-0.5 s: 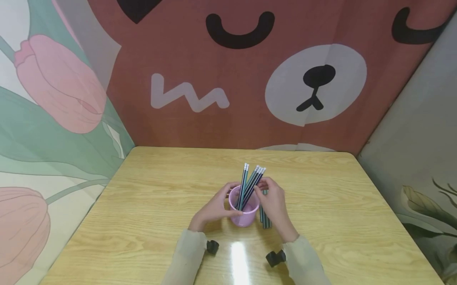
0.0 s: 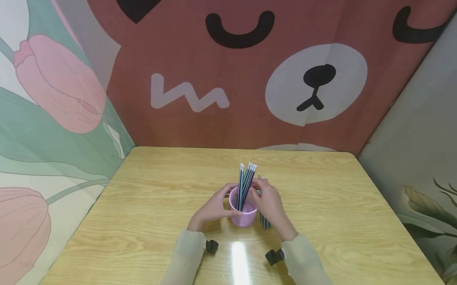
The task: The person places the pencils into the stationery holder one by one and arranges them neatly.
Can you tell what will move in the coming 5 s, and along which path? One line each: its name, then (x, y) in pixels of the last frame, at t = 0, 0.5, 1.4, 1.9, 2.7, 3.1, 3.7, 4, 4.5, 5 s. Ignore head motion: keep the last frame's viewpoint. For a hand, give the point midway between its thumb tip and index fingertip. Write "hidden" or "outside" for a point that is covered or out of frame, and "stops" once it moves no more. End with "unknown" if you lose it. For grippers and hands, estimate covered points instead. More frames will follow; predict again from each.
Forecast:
green striped pencil: (269, 206) (269, 206) (269, 206) (269, 206) (267, 203) (273, 198) (287, 174) (281, 171) (262, 180) (258, 184)
right hand: (252, 186) (251, 188) (272, 192) (271, 197) (268, 198) (275, 193) (288, 172) (281, 171) (263, 179) (262, 181)

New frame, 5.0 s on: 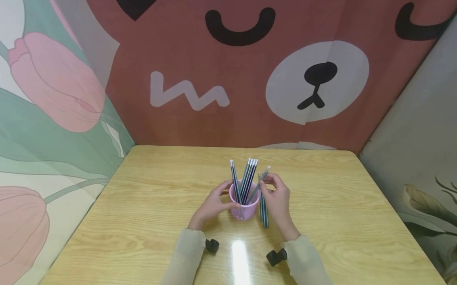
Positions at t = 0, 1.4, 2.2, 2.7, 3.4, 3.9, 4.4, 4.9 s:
green striped pencil: (266, 206) (266, 206) (267, 203) (266, 203) (270, 202) (274, 192) (275, 198) (276, 199)
green striped pencil: (264, 205) (264, 205) (264, 205) (264, 203) (268, 202) (271, 192) (272, 198) (269, 203)
right hand: (263, 180) (267, 199) (265, 198) (267, 200) (269, 197) (274, 186) (274, 192) (275, 193)

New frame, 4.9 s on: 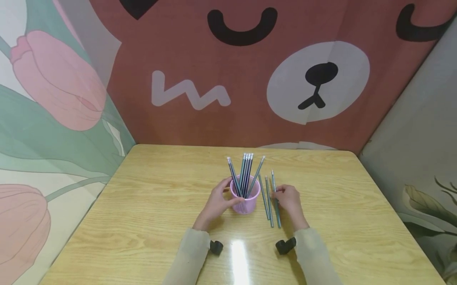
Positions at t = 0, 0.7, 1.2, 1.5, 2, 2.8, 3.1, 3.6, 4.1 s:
green striped pencil: (276, 199) (285, 165) (263, 176) (260, 179) (253, 176) stops
green striped pencil: (269, 202) (269, 202) (269, 202) (269, 202) (269, 202) (271, 203) (271, 203) (273, 201) (279, 189)
right hand: (276, 193) (283, 162) (266, 171) (265, 173) (270, 181) (273, 203) (273, 204) (275, 197) (281, 186)

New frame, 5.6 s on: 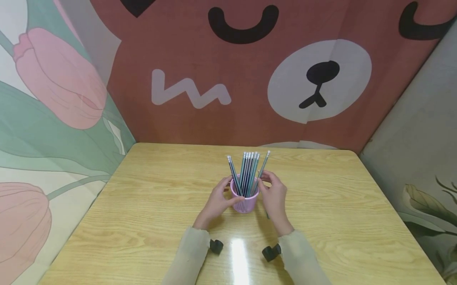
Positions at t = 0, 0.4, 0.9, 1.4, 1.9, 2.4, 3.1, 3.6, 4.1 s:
green striped pencil: (264, 195) (264, 195) (264, 195) (264, 195) (265, 196) (269, 197) (286, 168) (285, 164) hidden
right hand: (262, 176) (264, 176) (268, 182) (266, 190) (267, 194) (269, 193) (287, 169) (285, 165) unknown

